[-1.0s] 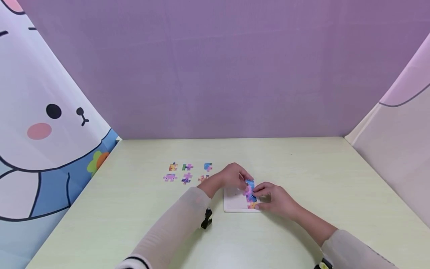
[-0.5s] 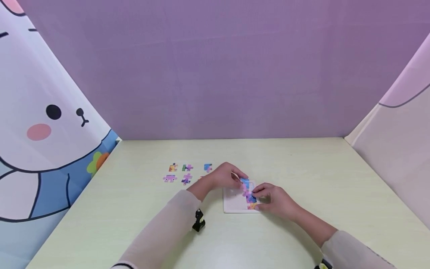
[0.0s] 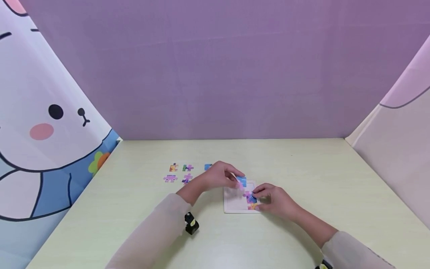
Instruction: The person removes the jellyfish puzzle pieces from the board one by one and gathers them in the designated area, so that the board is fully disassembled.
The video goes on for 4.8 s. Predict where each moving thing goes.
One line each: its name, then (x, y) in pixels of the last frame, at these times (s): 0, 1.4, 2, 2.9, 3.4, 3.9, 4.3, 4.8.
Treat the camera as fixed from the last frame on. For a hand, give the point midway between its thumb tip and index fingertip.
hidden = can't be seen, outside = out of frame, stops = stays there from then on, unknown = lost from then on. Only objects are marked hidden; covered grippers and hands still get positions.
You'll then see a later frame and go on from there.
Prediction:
blue and pink corner puzzle piece: (241, 182) (213, 185) (196, 187) (168, 193) (163, 193) stops
left hand: (241, 183) (212, 185) (194, 188) (167, 192) (161, 193) (163, 193) (165, 190) (173, 184)

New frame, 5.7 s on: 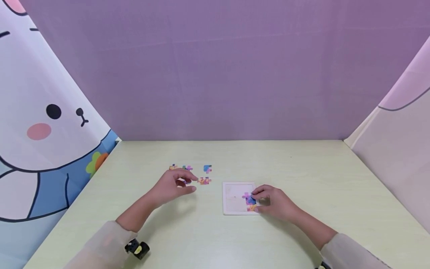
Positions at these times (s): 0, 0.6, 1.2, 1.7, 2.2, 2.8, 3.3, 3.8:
left hand: (195, 186) (214, 191) (232, 196) (240, 200) (242, 197) (244, 201) (244, 198) (246, 197)

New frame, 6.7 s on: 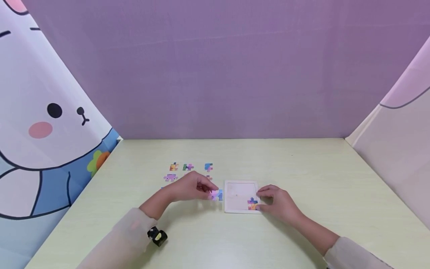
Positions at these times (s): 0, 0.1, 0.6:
pink and dark blue edge puzzle piece: (216, 195) (214, 195) (203, 193)
left hand: (213, 196) (212, 196) (201, 193)

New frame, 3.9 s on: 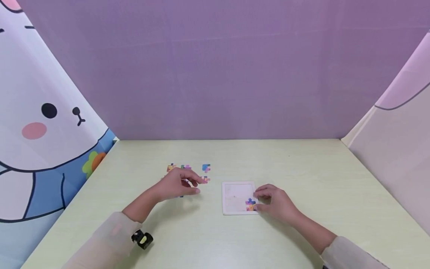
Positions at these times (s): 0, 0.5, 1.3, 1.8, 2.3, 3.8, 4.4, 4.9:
orange and purple corner puzzle piece: (251, 205) (251, 205) (251, 205) (251, 205) (250, 206) (244, 203) (230, 200) (218, 196)
left hand: (200, 188) (210, 195) (231, 205) (240, 206) (244, 205) (239, 201) (227, 196) (215, 193)
right hand: (254, 203) (252, 195) (247, 189) stops

